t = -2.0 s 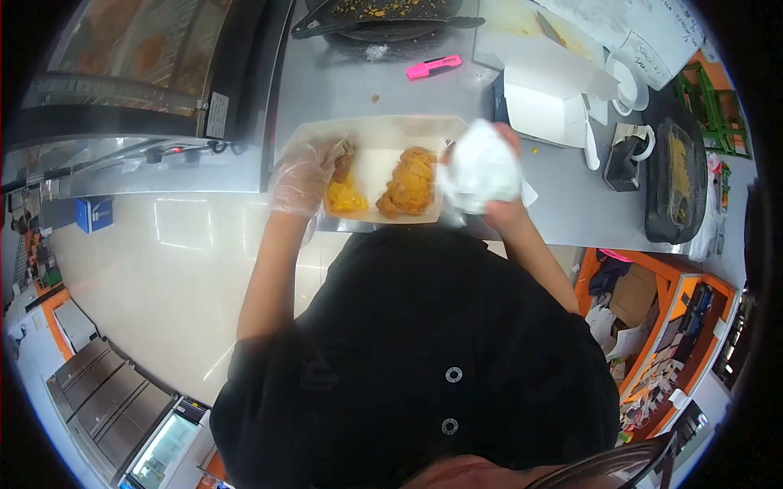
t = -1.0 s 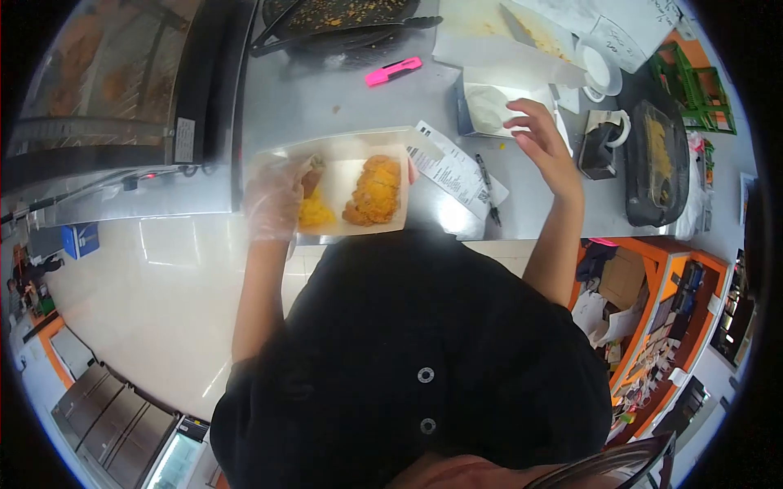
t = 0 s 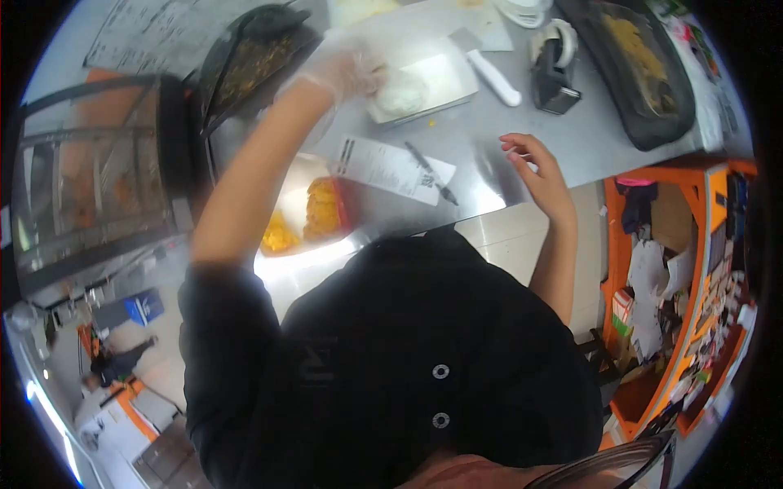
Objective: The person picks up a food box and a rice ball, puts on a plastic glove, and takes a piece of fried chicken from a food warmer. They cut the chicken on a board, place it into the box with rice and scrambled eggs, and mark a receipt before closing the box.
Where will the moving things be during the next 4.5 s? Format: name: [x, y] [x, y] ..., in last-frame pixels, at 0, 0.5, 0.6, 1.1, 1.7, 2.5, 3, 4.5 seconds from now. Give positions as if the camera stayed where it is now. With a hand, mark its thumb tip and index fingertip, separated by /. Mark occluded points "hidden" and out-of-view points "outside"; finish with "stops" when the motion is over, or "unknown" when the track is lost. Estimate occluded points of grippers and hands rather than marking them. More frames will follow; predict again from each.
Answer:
sliced fried chicken piece: [323, 208] [323, 208] [323, 208] [333, 214] [321, 220] [454, 77] [446, 80] [439, 80]
portion of scrambled eggs: [278, 233] [278, 233] hidden hidden hidden hidden hidden [312, 241]
red food box with white interior: [300, 210] [300, 210] [300, 210] [300, 210] [300, 210] [300, 210] [300, 210] [330, 195]
left hand: [386, 78]/[375, 69] [280, 236]/[277, 200] [300, 233]/[304, 191] [318, 231]/[339, 197] [322, 219]/[333, 202] [436, 78]/[458, 62] [427, 69]/[435, 56] [312, 234]/[308, 218]
right hand: [513, 156]/[504, 141] [388, 216]/[382, 208] [373, 235]/[373, 226] [351, 249]/[356, 233] [353, 241]/[355, 229] [464, 198]/[458, 191] [509, 203]/[502, 197] [365, 205]/[365, 196]

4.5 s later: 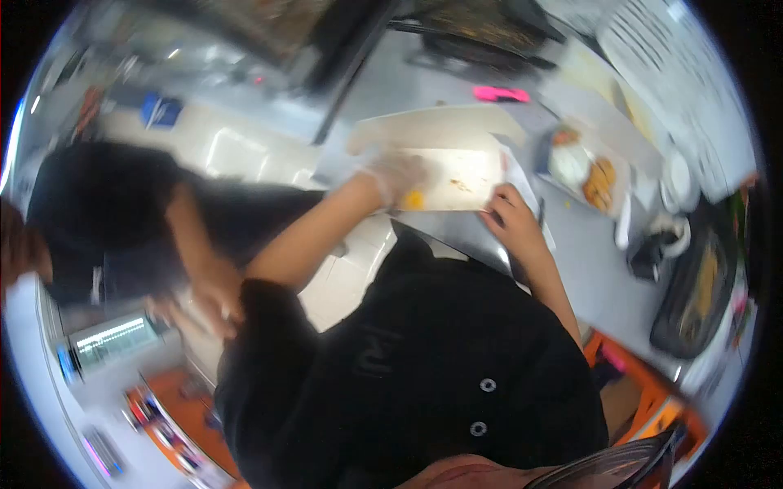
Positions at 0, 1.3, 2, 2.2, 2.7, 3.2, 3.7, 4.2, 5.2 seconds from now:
portion of scrambled eggs: [412, 199] [459, 249] [458, 256] [457, 263] [462, 260] [445, 227] [465, 198] [548, 152] [548, 162]
red food box with white interior: [448, 175] [460, 200] [464, 214] [465, 219] [467, 221] [466, 211] [484, 210] stops
left hand: [412, 191]/[421, 177] [466, 270]/[471, 247] [478, 287]/[465, 266] [469, 299]/[465, 267] [485, 288]/[480, 270] [456, 248]/[460, 230] [496, 201]/[488, 187] [574, 149]/[570, 145] [479, 227]/[476, 213]
right hand: [485, 215]/[493, 210] [529, 201]/[527, 199] [526, 203]/[522, 201] [526, 205]/[521, 203] [525, 202]/[520, 200] [528, 203]/[517, 202] [544, 229]/[536, 221] [575, 177]/[567, 164] [592, 225]/[590, 217]

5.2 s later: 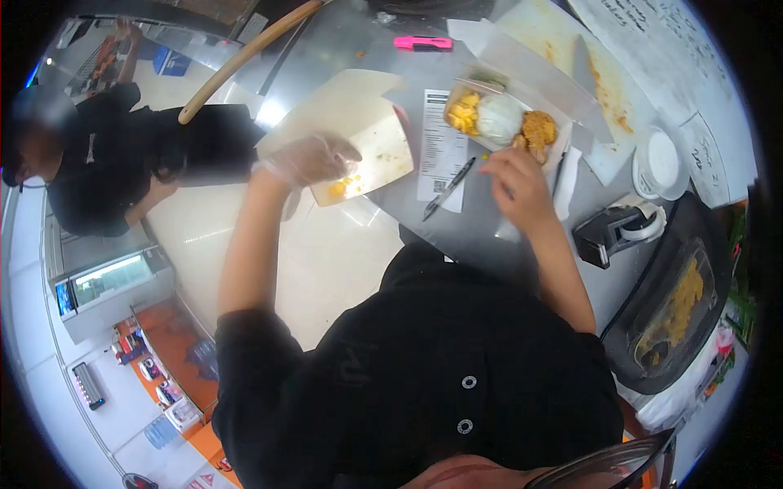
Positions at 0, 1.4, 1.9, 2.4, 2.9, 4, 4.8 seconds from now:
left hand: [351, 166]/[356, 154] [362, 174]/[367, 164] [365, 181]/[362, 174] [356, 202]/[350, 197] [347, 180]/[351, 176] [351, 168]/[351, 165] [358, 208]/[353, 212]
right hand: [492, 181]/[484, 169] [416, 185]/[400, 170] [415, 183]/[402, 169] [411, 179]/[400, 168] [410, 182]/[400, 167] [405, 176]/[399, 168] [403, 175]/[399, 169]

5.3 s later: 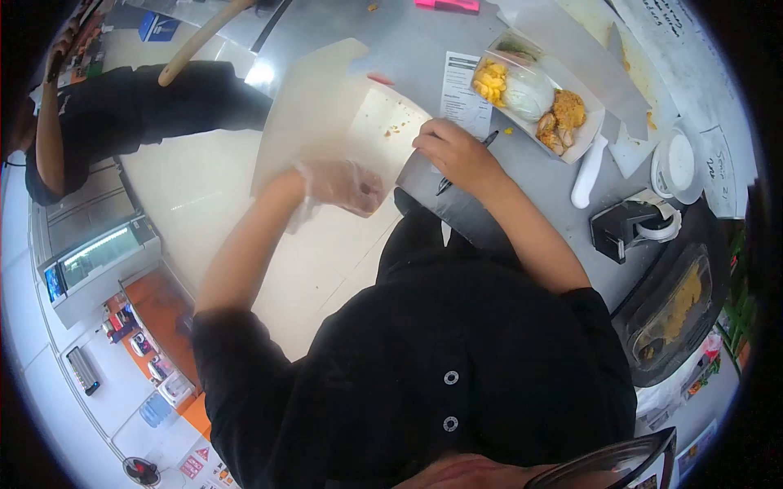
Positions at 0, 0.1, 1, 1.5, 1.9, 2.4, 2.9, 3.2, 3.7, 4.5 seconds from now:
red food box with white interior: [371, 139] [372, 133] [359, 139] [320, 141] [308, 120] [308, 122] [225, 230] [211, 276] [227, 211] [260, 149]
left hand: [368, 205]/[369, 201] [379, 188]/[386, 179] [208, 184]/[208, 169] [184, 258]/[183, 245] [177, 281]/[178, 267] [181, 285]/[183, 271] [191, 285]/[184, 271] [191, 293]/[187, 281] [202, 293]/[200, 281] [205, 298]/[204, 290]
right hand: [430, 150]/[423, 144] [428, 154]/[424, 149] [390, 193]/[364, 181] [354, 174]/[319, 173] [342, 107]/[337, 109] [333, 126]/[329, 106] [235, 236]/[228, 213] [233, 288]/[219, 300] [236, 208]/[238, 186] [264, 160]/[276, 128]

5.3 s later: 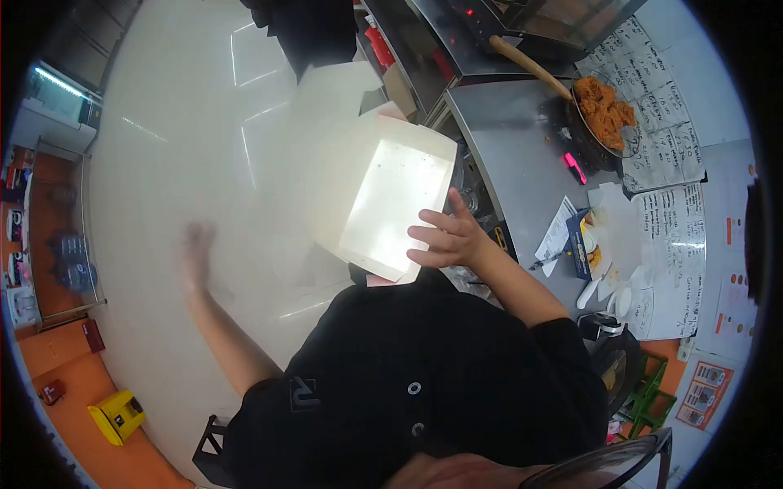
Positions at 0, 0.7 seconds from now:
red food box with white interior: [394, 199] [497, 171]
left hand: [207, 229]/[202, 223] [235, 238]/[221, 215]
right hand: [413, 244]/[408, 250] [493, 207]/[493, 196]

